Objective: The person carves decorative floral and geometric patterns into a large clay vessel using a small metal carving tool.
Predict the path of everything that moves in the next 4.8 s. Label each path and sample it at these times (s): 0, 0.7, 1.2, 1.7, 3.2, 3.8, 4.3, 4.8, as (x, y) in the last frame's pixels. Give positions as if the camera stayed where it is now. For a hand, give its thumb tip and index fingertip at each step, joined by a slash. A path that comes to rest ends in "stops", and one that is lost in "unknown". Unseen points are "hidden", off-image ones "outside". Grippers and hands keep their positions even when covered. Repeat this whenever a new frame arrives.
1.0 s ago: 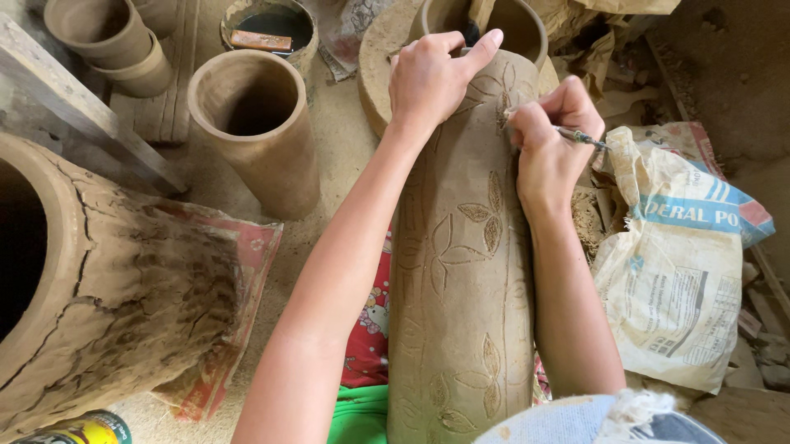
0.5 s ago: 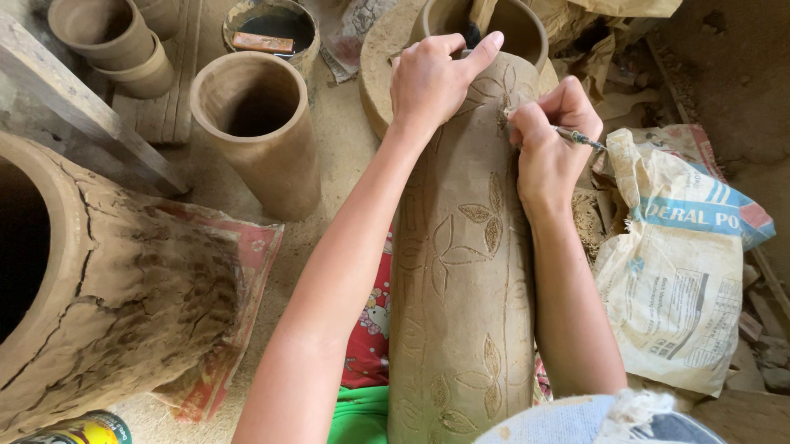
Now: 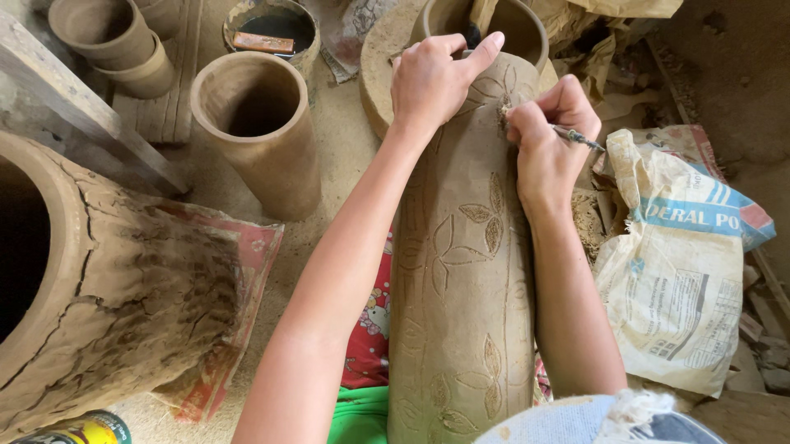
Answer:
small metal carving tool: (559, 131) (586, 92) (576, 94) (580, 103) (582, 93) stops
right hand: (527, 100)/(539, 117) (546, 68)/(560, 76) (539, 70)/(551, 83) (542, 83)/(552, 98) (542, 74)/(556, 85) (543, 79)/(556, 88) (549, 70)/(563, 85) (544, 65)/(556, 83)

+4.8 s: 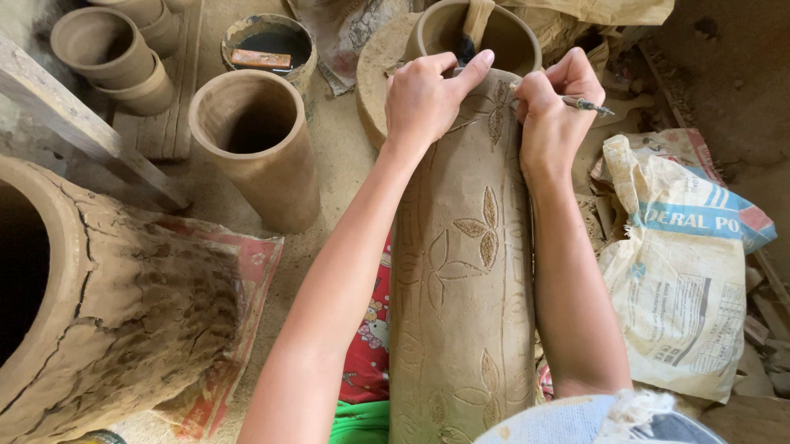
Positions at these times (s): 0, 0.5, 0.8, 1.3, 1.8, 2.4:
small metal carving tool: (567, 100) (567, 101) (565, 102) (564, 103) (536, 95) (526, 92)
left hand: (490, 55)/(452, 91) (489, 55)/(449, 90) (489, 54)/(450, 91) (488, 53)/(450, 88) (464, 46)/(457, 85) (453, 41)/(452, 78)
right hand: (531, 76)/(542, 93) (532, 80)/(545, 96) (533, 80)/(545, 97) (532, 84)/(541, 99) (497, 95)/(506, 91) (483, 98)/(488, 92)

